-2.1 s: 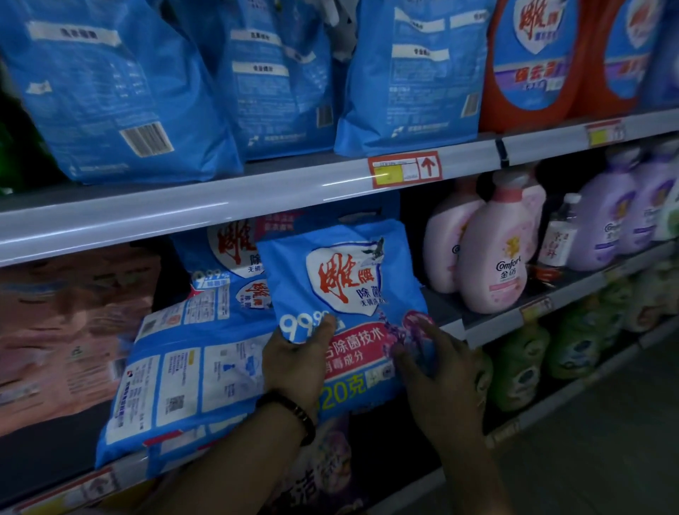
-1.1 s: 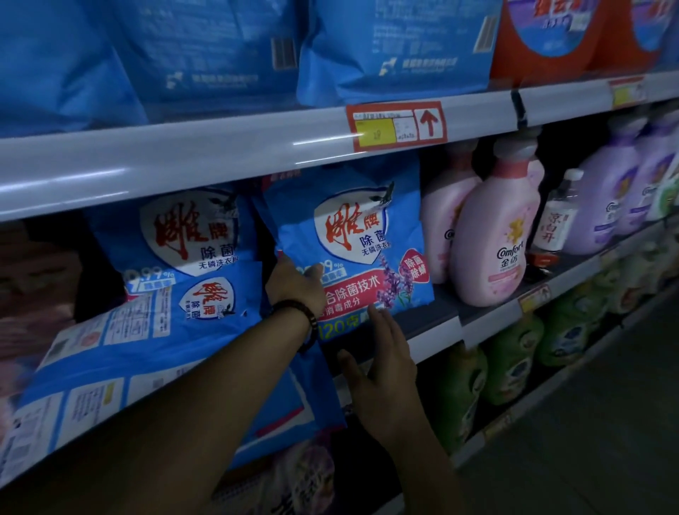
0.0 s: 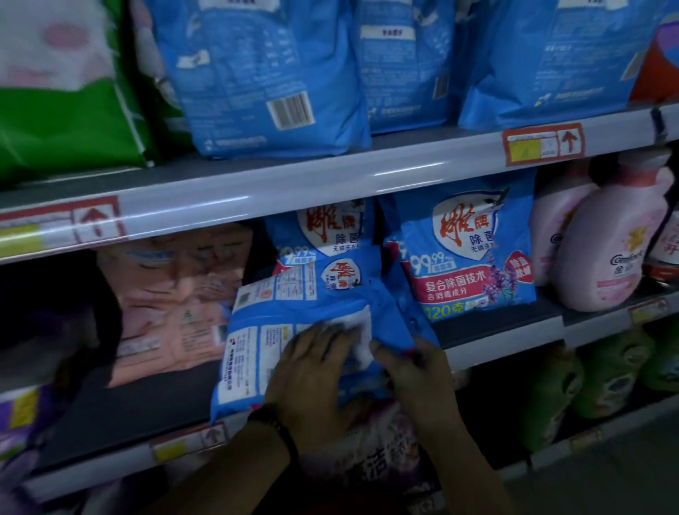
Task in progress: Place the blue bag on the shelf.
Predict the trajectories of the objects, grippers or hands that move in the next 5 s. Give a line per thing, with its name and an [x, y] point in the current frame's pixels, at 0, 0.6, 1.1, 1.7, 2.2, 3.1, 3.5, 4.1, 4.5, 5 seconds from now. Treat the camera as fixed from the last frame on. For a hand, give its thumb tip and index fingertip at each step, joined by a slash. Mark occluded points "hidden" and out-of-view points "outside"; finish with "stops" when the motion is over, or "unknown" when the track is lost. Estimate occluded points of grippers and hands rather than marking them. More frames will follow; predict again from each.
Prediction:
blue detergent powder bag: [302, 334] [288, 315] [190, 314] [170, 323] [186, 316] [314, 329] [260, 337] [131, 338] [149, 350] [162, 348]
blue detergent powder bag: [403, 319] [358, 349] [348, 349] [339, 346] [344, 343] [367, 229] [327, 243] [241, 300] [251, 294] [257, 295]
left hand: [371, 393]/[356, 328] [270, 344]/[267, 322] [171, 336]/[177, 334] [136, 351]/[137, 378] [322, 416]/[296, 346] [262, 340]/[276, 325] [201, 339]/[229, 329] [76, 361]/[127, 348] [78, 351]/[130, 354] [141, 353]/[108, 350]
right hand: [369, 344]/[379, 360] [392, 369]/[410, 373] [358, 375]/[363, 362] [346, 364]/[345, 364] [343, 341]/[337, 389] [391, 328]/[411, 288] [324, 356]/[332, 312] [262, 370]/[281, 326] [256, 314]/[276, 305] [272, 303]/[290, 308]

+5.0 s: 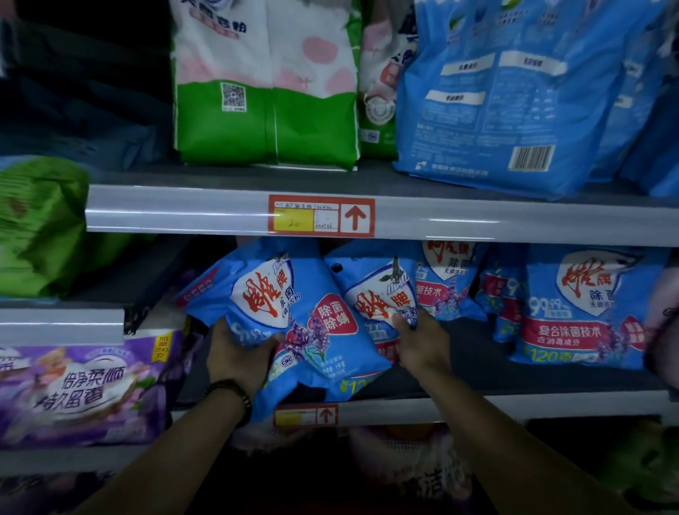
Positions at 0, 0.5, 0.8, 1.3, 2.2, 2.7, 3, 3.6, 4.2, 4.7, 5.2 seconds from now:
blue detergent powder bag: [284, 324] [314, 312] [300, 320] [300, 320] [300, 320] [300, 320] [300, 320] [300, 320] [305, 317] [305, 322] [329, 361]
blue detergent powder bag: [377, 297] [429, 307] [439, 305] [435, 311] [451, 311] [444, 290] stops
left hand: [287, 326]/[250, 315] [301, 316]/[269, 295] [421, 342]/[420, 324] [419, 308]/[381, 319] [414, 322]/[405, 305] [409, 282]/[401, 283] [414, 293]/[381, 298] [414, 324]/[385, 287] [286, 347]/[262, 322] [276, 333]/[268, 317] [275, 349]/[285, 349]
right hand: [396, 309]/[403, 316] [448, 325]/[458, 337] [449, 321]/[473, 315] [475, 320]/[477, 340] [454, 350]/[489, 334] [428, 333]/[474, 289] [421, 347]/[464, 300] [422, 364]/[449, 299] [342, 348]/[364, 339] [322, 328]/[336, 325] [371, 353]/[377, 338]

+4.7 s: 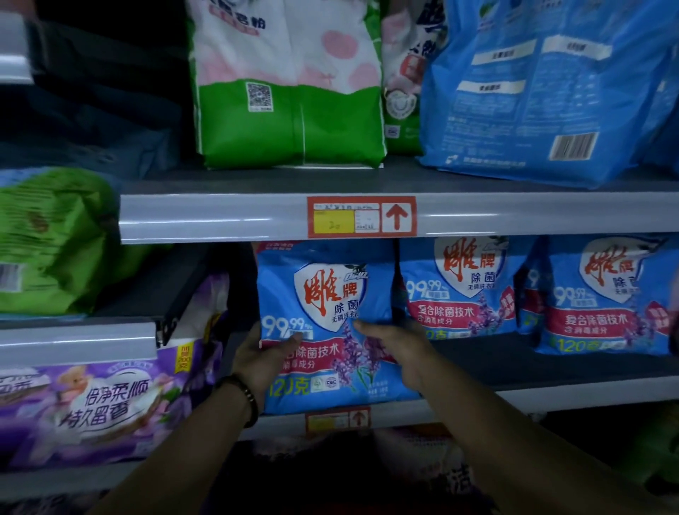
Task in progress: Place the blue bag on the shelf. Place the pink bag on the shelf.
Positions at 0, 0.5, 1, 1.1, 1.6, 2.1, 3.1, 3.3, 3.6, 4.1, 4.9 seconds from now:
blue detergent powder bag: [329, 324] [363, 363] [457, 336] [466, 323] [484, 309] [480, 307] [490, 312] stops
pink detergent bag: hidden [294, 293] [294, 293] [294, 293] [294, 293] [294, 293] [315, 291] [317, 290] [326, 296] [323, 318] [381, 434]
left hand: [302, 337]/[291, 321] [311, 355]/[317, 354] [412, 320]/[406, 319] [424, 300]/[419, 302] [445, 315]/[422, 301] [457, 342]/[428, 312] [294, 369]/[288, 369] [295, 370]/[286, 372] [296, 373]/[288, 372] [307, 389]/[291, 367] [425, 504]/[413, 485]
right hand: [349, 330]/[361, 325] [408, 353]/[410, 338] [518, 309]/[512, 314] [527, 290]/[523, 297] [537, 310]/[577, 302] [499, 358]/[529, 303] [347, 336]/[368, 330] [330, 315]/[365, 315] [321, 328]/[353, 322] [329, 367]/[346, 348] outside

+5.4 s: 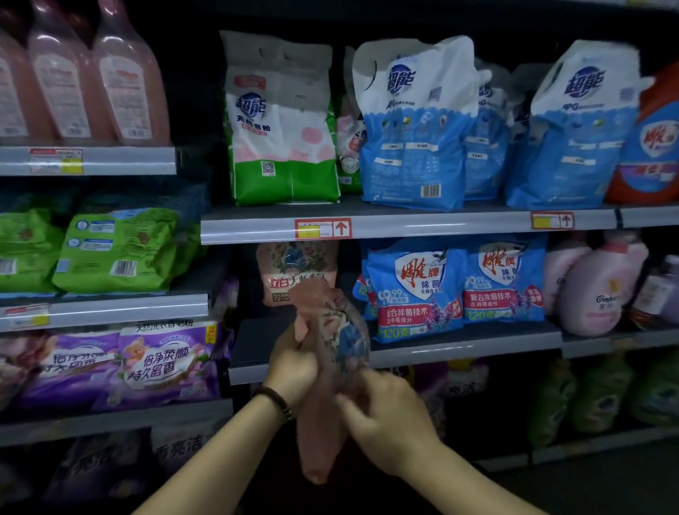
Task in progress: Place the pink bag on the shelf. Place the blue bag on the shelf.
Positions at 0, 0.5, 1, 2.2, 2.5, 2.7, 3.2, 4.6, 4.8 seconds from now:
pink detergent bag: [329, 372] [314, 364] [308, 318] [298, 285] [306, 272] stops
blue and white spouted detergent pouch: [573, 127] [573, 127] [573, 127] [573, 127] [573, 127] [573, 127] [573, 127] [602, 127] [643, 121]
left hand: [315, 320]/[330, 326] [267, 304]/[281, 310] [285, 354]/[278, 341] [279, 312]/[269, 306] [334, 296]/[340, 294] [372, 265]/[377, 257] [484, 196]/[489, 184] [504, 211]/[499, 193] [513, 193]/[502, 190]
right hand: [337, 395]/[352, 386] [356, 371]/[352, 359] [337, 327]/[343, 315] [328, 308]/[334, 298] [345, 290]/[345, 293] [381, 260]/[382, 267] [517, 169]/[525, 171] [649, 38]/[650, 61] outside

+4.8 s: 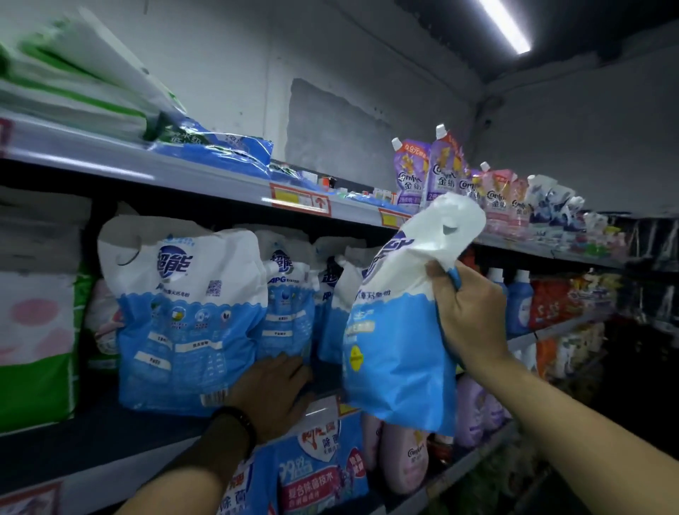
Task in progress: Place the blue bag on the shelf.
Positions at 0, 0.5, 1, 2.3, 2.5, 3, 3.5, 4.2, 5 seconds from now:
blue and white spouted detergent pouch: [408, 319] [436, 404] [386, 390] [369, 324] [367, 307] [373, 311] stops
blue and white spouted detergent pouch: [284, 297] [284, 297] [284, 297] [284, 297] [284, 297] [284, 297] [284, 297] [284, 297] [271, 303]
blue and white spouted detergent pouch: [186, 319] [186, 319] [186, 319] [186, 319] [186, 319] [186, 319] [186, 319] [158, 314] [99, 324]
left hand: [312, 391]/[303, 382] [371, 416]/[408, 433] [346, 426]/[343, 391] [358, 326]/[349, 323] [355, 312]/[348, 310] [357, 315]/[351, 308] [354, 330]/[332, 325] [237, 382]/[241, 371] [199, 410]/[199, 389]
right hand: [432, 259]/[443, 295] [542, 311]/[515, 349] [539, 282]/[520, 337] [409, 333]/[421, 325] [390, 326]/[412, 312] [380, 332]/[397, 317] [355, 330]/[402, 315] [293, 356]/[307, 343] [223, 304]/[248, 311]

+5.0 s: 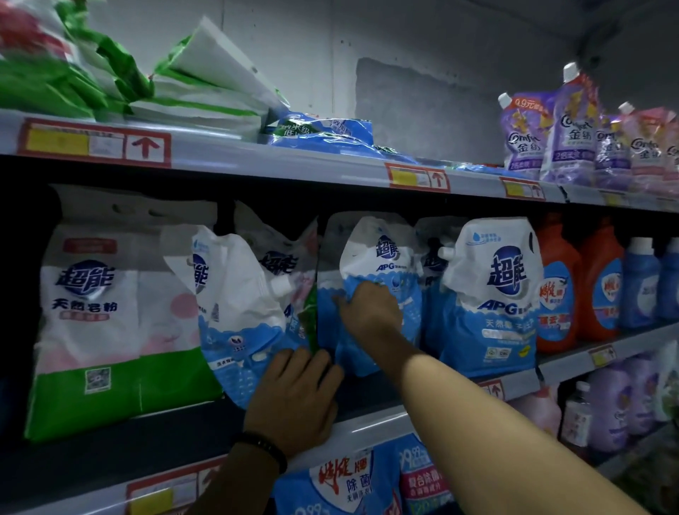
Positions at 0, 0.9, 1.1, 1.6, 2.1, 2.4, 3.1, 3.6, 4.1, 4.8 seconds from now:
blue and white spouted detergent pouch: [380, 292] [355, 311] [376, 311] [395, 306] [369, 302] [370, 298] [363, 291] [370, 292] [376, 290] [376, 290]
left hand: [331, 398]/[329, 377] [329, 393]/[330, 365] [330, 395]/[330, 363] [329, 395]/[331, 364] [330, 392]/[331, 365] [330, 393]/[329, 367] [329, 395]/[328, 373] [332, 397]/[332, 376] [332, 393]/[329, 374] [327, 378]/[240, 361]
right hand: [337, 294]/[359, 301] [348, 299]/[362, 310] [393, 297]/[410, 312] [364, 339]/[414, 327] [395, 349]/[392, 326] [394, 345]/[426, 314] [342, 330]/[410, 292] [356, 332]/[417, 305] [336, 314]/[344, 310] [263, 290]/[283, 315]

